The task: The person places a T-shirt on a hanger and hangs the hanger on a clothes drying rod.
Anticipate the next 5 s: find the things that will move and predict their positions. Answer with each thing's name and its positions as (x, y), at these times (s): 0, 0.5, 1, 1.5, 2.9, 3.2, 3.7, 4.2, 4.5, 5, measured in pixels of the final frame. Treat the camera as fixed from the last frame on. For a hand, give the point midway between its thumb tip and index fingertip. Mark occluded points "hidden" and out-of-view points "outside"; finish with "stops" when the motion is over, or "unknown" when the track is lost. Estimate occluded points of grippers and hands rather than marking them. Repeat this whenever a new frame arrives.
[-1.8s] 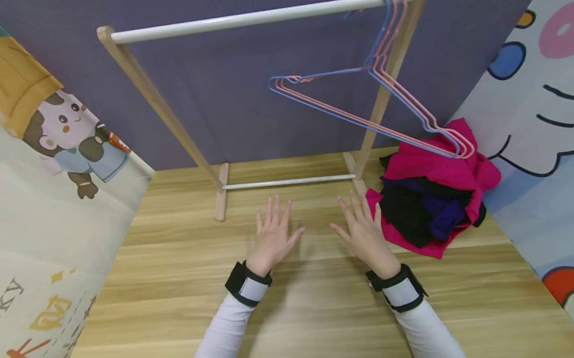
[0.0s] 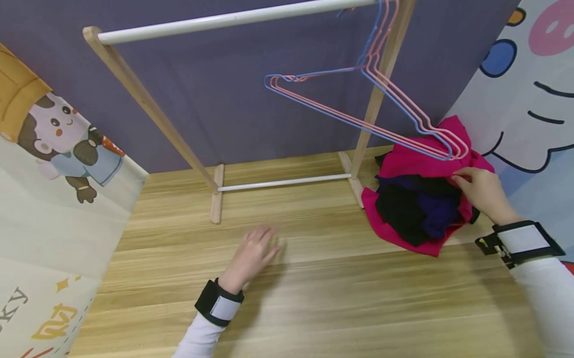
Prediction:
magenta T-shirt: (433, 165) (436, 175) (431, 191) (420, 204) hidden hidden (361, 196) (362, 210) (382, 194) (384, 202)
left hand: (280, 239) (284, 239) (291, 234) (300, 228) (329, 218) (332, 227) (310, 231) (306, 229) (303, 219) (320, 219)
right hand: (460, 176) (442, 170) (432, 173) (414, 161) unknown

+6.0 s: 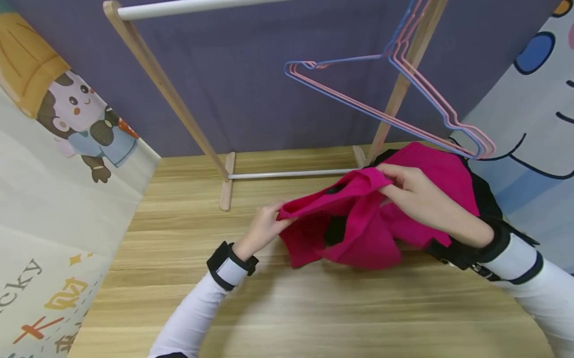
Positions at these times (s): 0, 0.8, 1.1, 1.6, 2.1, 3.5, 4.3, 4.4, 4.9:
magenta T-shirt: (381, 211) (349, 200) (321, 190) (337, 210) (350, 222) (354, 218) stops
blue hanger: (387, 84) (387, 84) (387, 84) (387, 84) (387, 84) (390, 85) (392, 75) (392, 76) (396, 143)
left hand: (296, 213) (222, 155) (192, 131) (227, 182) (264, 214) (283, 217) (289, 223) (289, 223) (281, 225)
right hand: (371, 184) (372, 173) (364, 161) (372, 177) (386, 198) (435, 94) (433, 75) (435, 78) (448, 127)

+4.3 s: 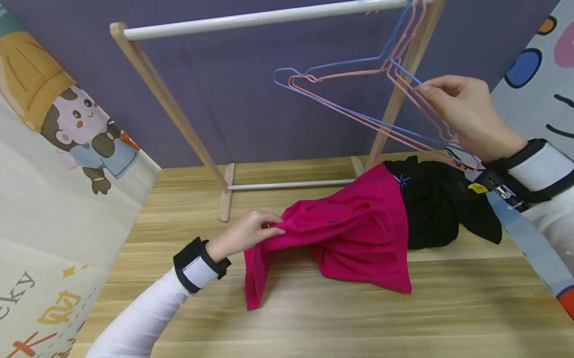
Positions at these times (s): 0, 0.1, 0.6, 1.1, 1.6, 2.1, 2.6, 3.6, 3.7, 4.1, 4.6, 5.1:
blue hanger: (386, 89) (386, 90) (391, 153) (398, 182) (383, 195) (355, 206) (333, 211) (298, 210) (295, 214) (289, 210) (278, 207) (269, 202)
left hand: (287, 232) (287, 233) (280, 235) (271, 236) (277, 238) (283, 236) (287, 234) (299, 219) (300, 222) (292, 216) (281, 214) (271, 209)
right hand: (425, 89) (427, 92) (441, 139) (454, 166) (431, 182) (400, 200) (375, 207) (335, 215) (333, 216) (343, 203) (369, 240) (373, 220)

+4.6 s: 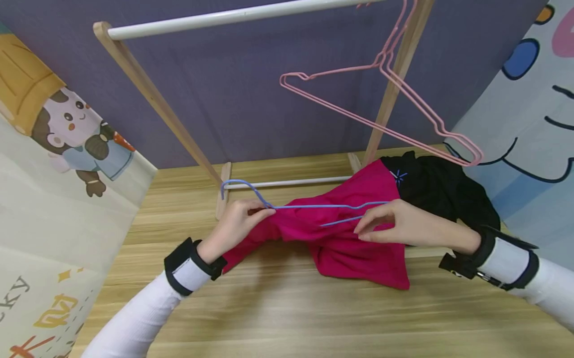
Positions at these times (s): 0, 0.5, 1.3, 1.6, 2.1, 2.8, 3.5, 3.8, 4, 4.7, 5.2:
blue hanger: (272, 207) (263, 201) (257, 200) (257, 203) (257, 209) (268, 211) (285, 207) (294, 207) (293, 205) (287, 202) (292, 202)
left hand: (275, 214) (265, 209) (260, 208) (259, 210) (258, 216) (269, 217) (290, 214) (299, 212) (298, 210) (291, 206) (297, 207)
right hand: (364, 239) (369, 218) (349, 210) (364, 212) (386, 209) (376, 199) (348, 214) (341, 213) (341, 212) (360, 220) (344, 216)

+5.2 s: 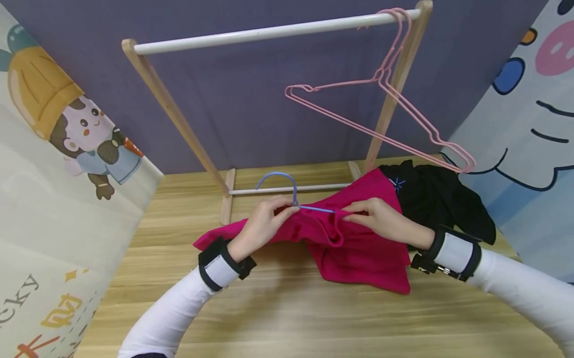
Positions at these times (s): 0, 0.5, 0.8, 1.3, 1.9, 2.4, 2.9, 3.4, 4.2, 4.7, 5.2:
magenta T-shirt: (337, 233) (337, 233) (336, 232) (334, 228) (323, 230) (313, 225) (287, 200) (262, 198) (262, 202) (257, 197) (255, 187)
blue hanger: (297, 205) (297, 206) (294, 205) (296, 187) (274, 169) (252, 132) (223, 78) (188, 71) (200, 104) stops
left hand: (301, 209) (301, 209) (298, 209) (274, 193) (251, 164) (226, 154) (214, 170) (201, 189) (200, 202) (193, 207) (174, 202)
right hand: (345, 219) (341, 222) (353, 226) (357, 215) (338, 247) (305, 228) (256, 171) (200, 159) (198, 172) (190, 180) (214, 193)

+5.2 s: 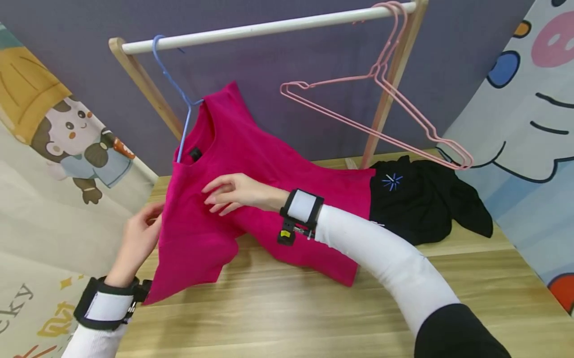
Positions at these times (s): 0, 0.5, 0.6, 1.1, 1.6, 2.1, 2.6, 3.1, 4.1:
magenta T-shirt: (251, 189) (252, 192) (252, 192) (252, 192) (252, 192) (252, 192) (250, 194) (246, 194) (223, 198)
black T-shirt: (424, 200) (424, 200) (424, 200) (424, 200) (424, 200) (427, 197) (423, 196) (407, 195) (373, 177)
left hand: (167, 207) (158, 217) (169, 222) (242, 251) (306, 247) (316, 227) (307, 222) (297, 219) (292, 211)
right hand: (209, 197) (286, 199) (301, 198) (357, 195) (381, 200) (380, 217) (384, 204) (389, 162) (405, 61)

